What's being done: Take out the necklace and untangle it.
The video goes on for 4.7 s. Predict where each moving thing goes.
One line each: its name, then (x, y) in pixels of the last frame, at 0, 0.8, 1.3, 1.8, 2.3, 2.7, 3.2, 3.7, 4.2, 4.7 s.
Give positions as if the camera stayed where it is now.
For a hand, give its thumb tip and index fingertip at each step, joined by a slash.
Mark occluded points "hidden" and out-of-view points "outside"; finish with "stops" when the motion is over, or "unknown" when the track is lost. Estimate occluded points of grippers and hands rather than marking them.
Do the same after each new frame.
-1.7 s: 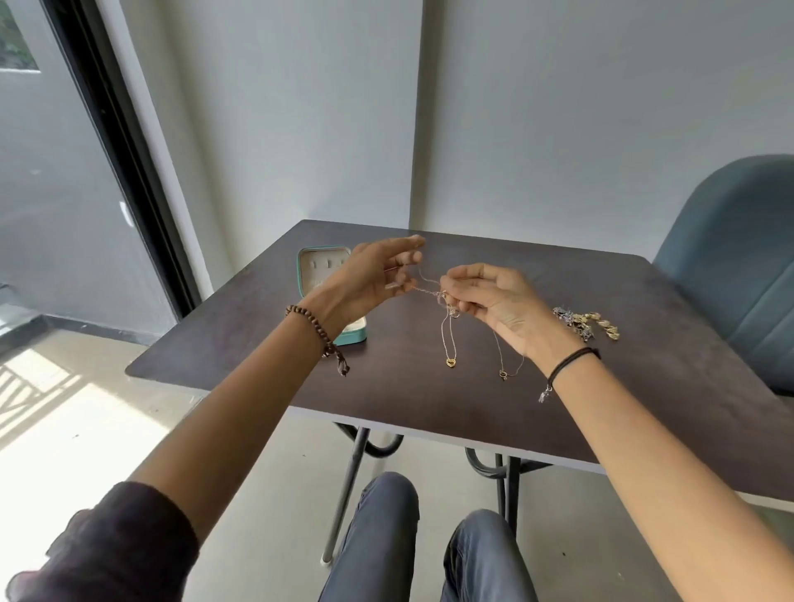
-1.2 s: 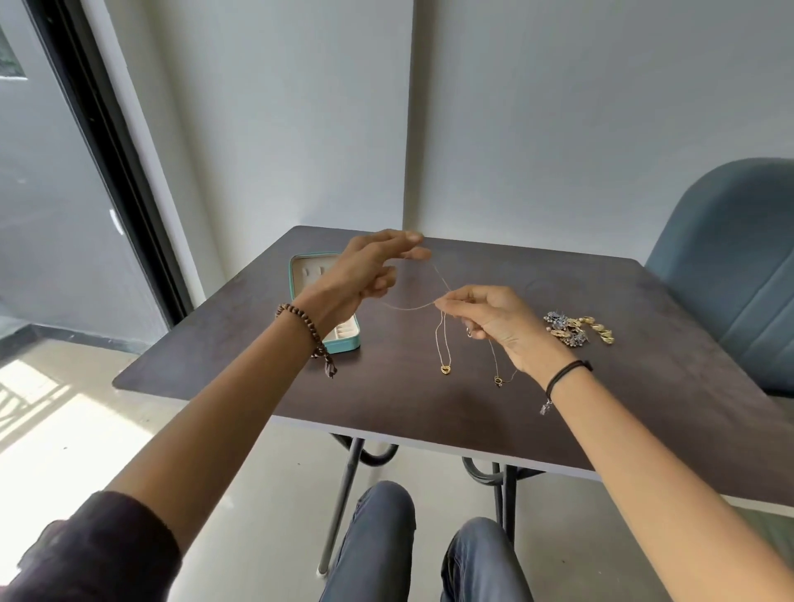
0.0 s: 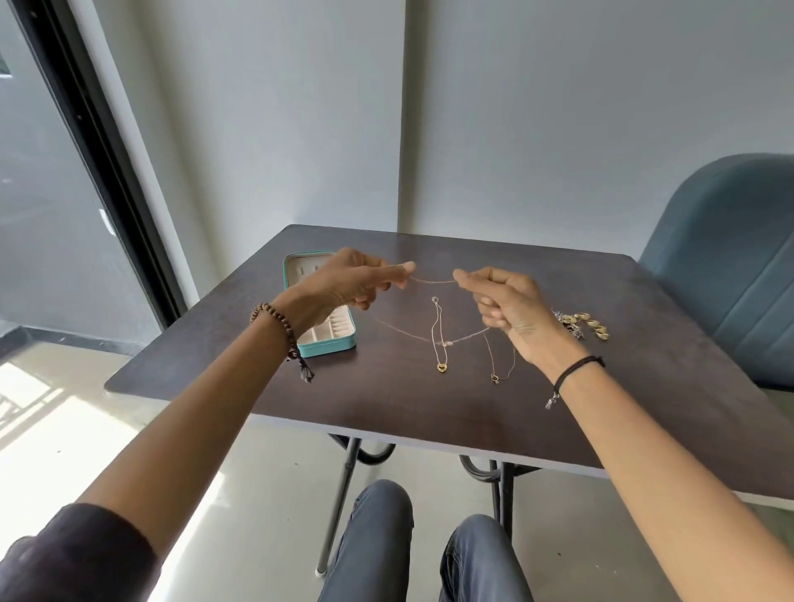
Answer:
rose-gold necklace with ring pendant: (428, 338) (417, 366) (401, 354) (394, 338) (395, 335) (398, 325) stops
left hand: (416, 268)/(404, 290) (418, 253)/(406, 277) (397, 283)/(397, 282) (379, 297)/(376, 297) (382, 298)/(386, 297) (414, 303)/(414, 300) (485, 309)/(480, 306) (497, 299)/(486, 300) (489, 301)/(480, 295) (494, 286)/(506, 290)
right hand: (456, 277)/(465, 286) (428, 258)/(425, 273) (400, 259)/(398, 272) (385, 282)/(391, 290) (404, 296)/(397, 287) (423, 295)/(416, 289) (500, 301)/(501, 296) (498, 302)/(498, 303) (505, 308)/(506, 303) (499, 271)/(495, 291)

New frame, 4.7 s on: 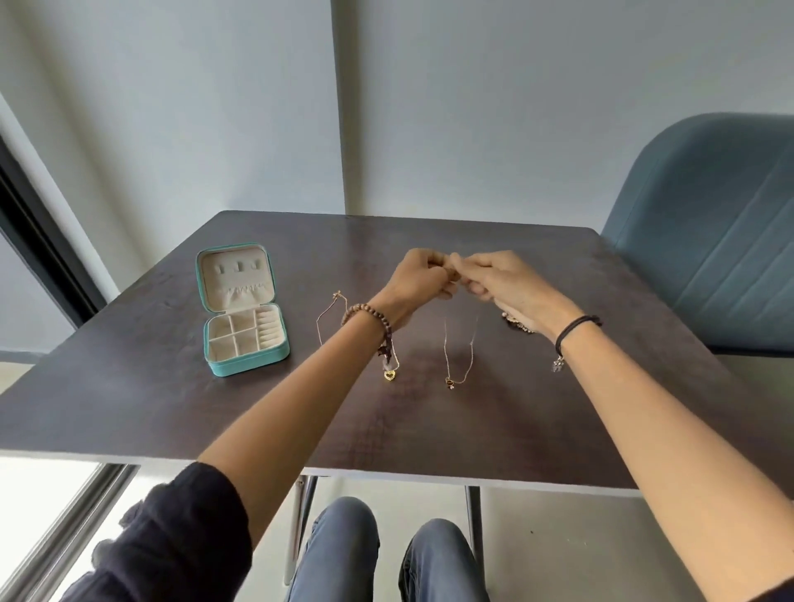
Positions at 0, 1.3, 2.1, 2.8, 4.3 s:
thin necklace with small dark pendant: (459, 348) (474, 281) (470, 317) (471, 336) (458, 318)
left hand: (446, 275)/(459, 279) (456, 333)/(454, 327) (438, 365)/(433, 355) (469, 373)/(465, 372) (485, 383)/(460, 396)
right hand: (450, 258)/(447, 281) (510, 166)/(496, 190) (492, 223)/(487, 230) (460, 281)/(461, 284) (443, 285)/(444, 282)

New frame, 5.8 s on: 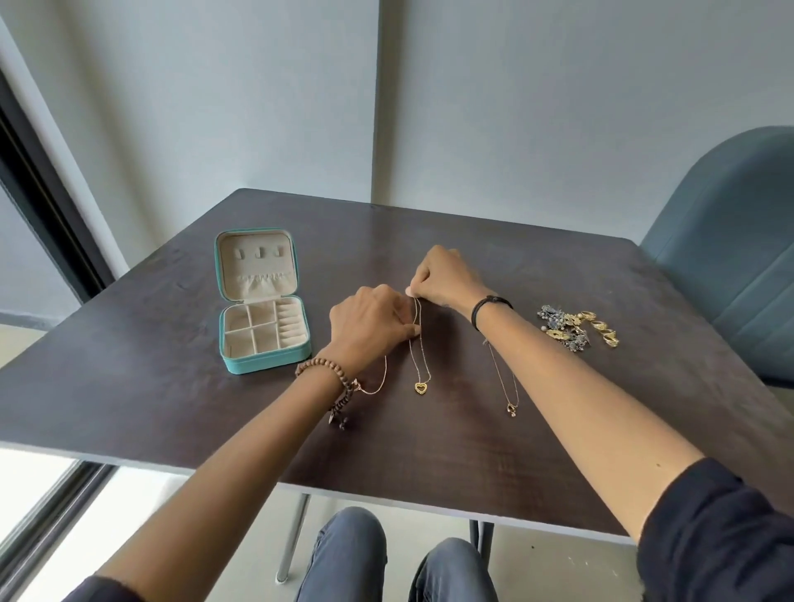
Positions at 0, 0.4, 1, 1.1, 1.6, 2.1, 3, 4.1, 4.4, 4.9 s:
gold necklace with heart pendant: (418, 345) (419, 340) (458, 354) (465, 354) (496, 308) (495, 301) (455, 326) (433, 326) stops
left hand: (420, 323)/(406, 320) (392, 300)/(399, 296) (440, 250)/(436, 263) (436, 248)/(433, 253) (454, 305)/(456, 306) (455, 345)/(459, 335) (448, 365)/(428, 345) (453, 368)/(442, 377) (456, 383)/(439, 400) (459, 380)/(443, 396)
right hand: (413, 294)/(420, 299) (430, 273)/(428, 287) (452, 245)/(440, 250) (451, 246)/(441, 251) (481, 197)/(472, 184) (482, 187)/(479, 172) (454, 240)/(449, 237) (419, 291)/(419, 286) stops

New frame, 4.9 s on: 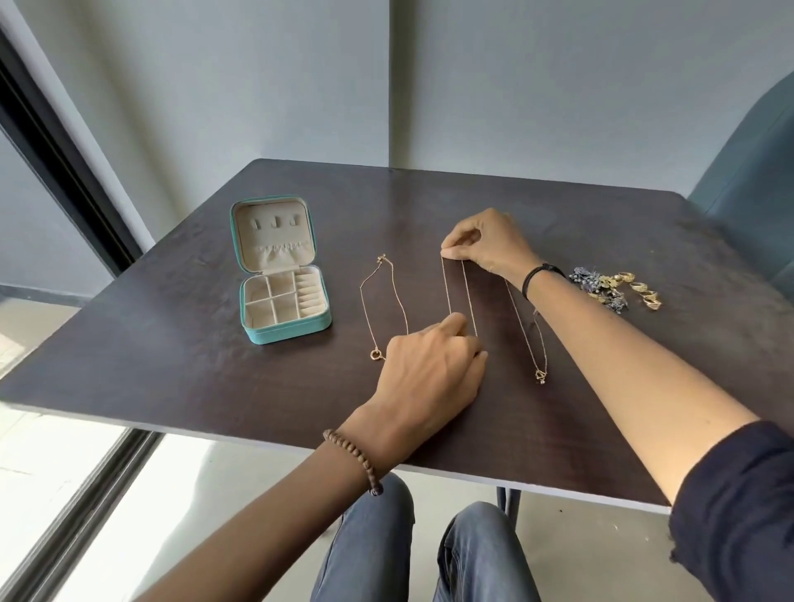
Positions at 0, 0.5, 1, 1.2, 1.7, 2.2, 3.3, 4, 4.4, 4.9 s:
rose-gold necklace with ring pendant: (382, 305) (382, 305) (369, 303) (348, 312) (338, 313) (353, 318) hidden hidden hidden hidden
gold necklace with heart pendant: (458, 295) (456, 318) stops
left hand: (484, 348)/(467, 364) (421, 290)/(417, 297) (394, 298)/(387, 309) (390, 299)/(386, 311) (393, 348)/(384, 358) (404, 358)/(399, 361) (375, 212)/(395, 225) (336, 153)/(357, 153) (407, 169)/(441, 201) (415, 148)/(459, 230)
right hand: (444, 257)/(447, 249) (420, 242)/(419, 242) (388, 258)/(400, 265) (386, 256)/(403, 263) (404, 237)/(399, 234) (401, 248)/(398, 241) (467, 199)/(469, 193) (451, 267)/(443, 263) (426, 211)/(423, 209) (426, 217)/(426, 204)

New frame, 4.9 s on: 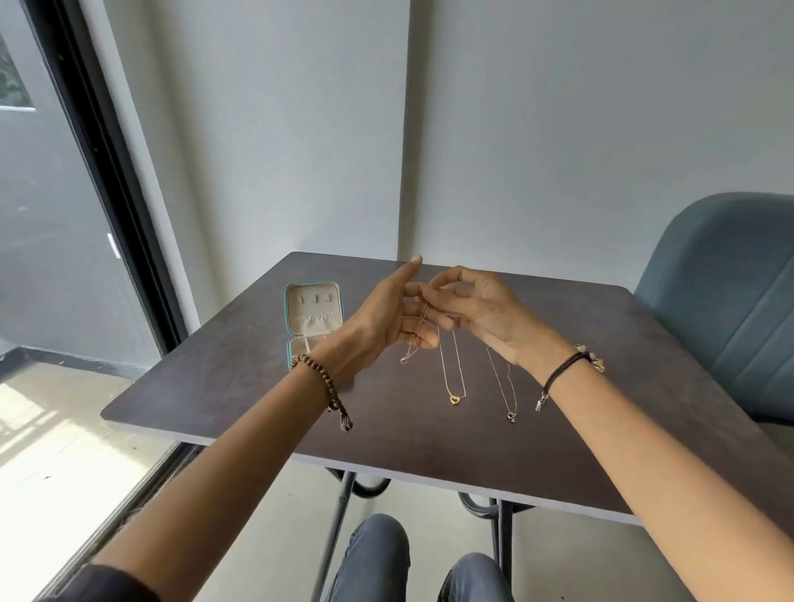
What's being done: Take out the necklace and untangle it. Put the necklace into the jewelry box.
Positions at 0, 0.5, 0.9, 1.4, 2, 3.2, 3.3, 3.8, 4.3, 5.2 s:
rose-gold necklace with ring pendant: (416, 341) (412, 316) (400, 321) (354, 313) (337, 309) (340, 331) (340, 332) (340, 333) (341, 331) (344, 324)
teal jewelry box: (315, 334) (315, 334) (315, 334) (315, 334) (334, 336) (354, 343) (353, 343) (352, 345) (352, 344) (359, 338)
left hand: (421, 258)/(447, 304) (386, 262)/(416, 294) (386, 292)/(385, 311) (266, 309)/(272, 309) (300, 314)/(311, 320) (322, 321)/(331, 322) (321, 321)/(330, 321) (321, 320)/(331, 323) (321, 320)/(330, 321) (327, 316)/(332, 314)
right hand: (427, 295)/(427, 288) (432, 292)/(438, 304) (396, 281)/(394, 291) (338, 277)/(340, 287) (318, 271)/(321, 284) (326, 298)/(330, 308) (331, 298)/(335, 307) (333, 299)/(340, 300) (332, 291)/(338, 290) (342, 318)/(357, 323)

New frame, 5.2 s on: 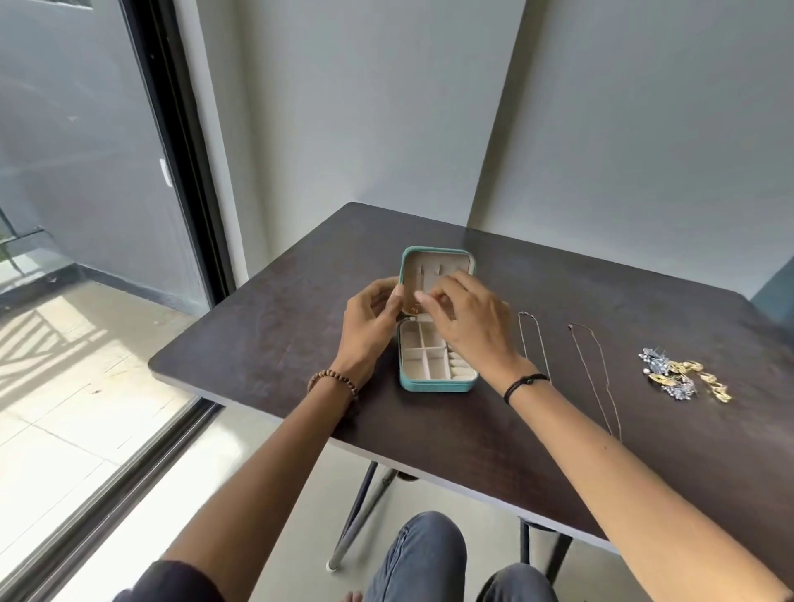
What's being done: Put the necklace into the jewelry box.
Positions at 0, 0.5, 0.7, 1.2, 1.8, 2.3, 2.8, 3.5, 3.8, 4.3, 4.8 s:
gold necklace with heart pendant: (533, 343) (533, 343) (533, 343) (533, 343) (554, 370) (625, 414) outside outside outside outside outside
teal jewelry box: (437, 319) (440, 323) (445, 328) (446, 330) (454, 337) stops
left hand: (402, 287)/(405, 285) (405, 293)/(411, 292) (408, 294)/(412, 295) (410, 290)/(411, 293) (414, 274)/(406, 268) (533, 290)/(542, 277) (581, 307)/(593, 360) (567, 272)/(587, 289) (559, 263)/(555, 259) (569, 250)/(558, 244) (616, 273)/(639, 323)
right hand: (421, 294)/(437, 301) (429, 307)/(443, 300) (464, 304)/(468, 303) (541, 314)/(536, 319) (543, 328)/(546, 325) (571, 305)/(563, 296) (654, 276)/(648, 265) (594, 324)/(596, 330) (609, 336)/(598, 327) (617, 370)/(602, 351) (614, 325)/(613, 307)

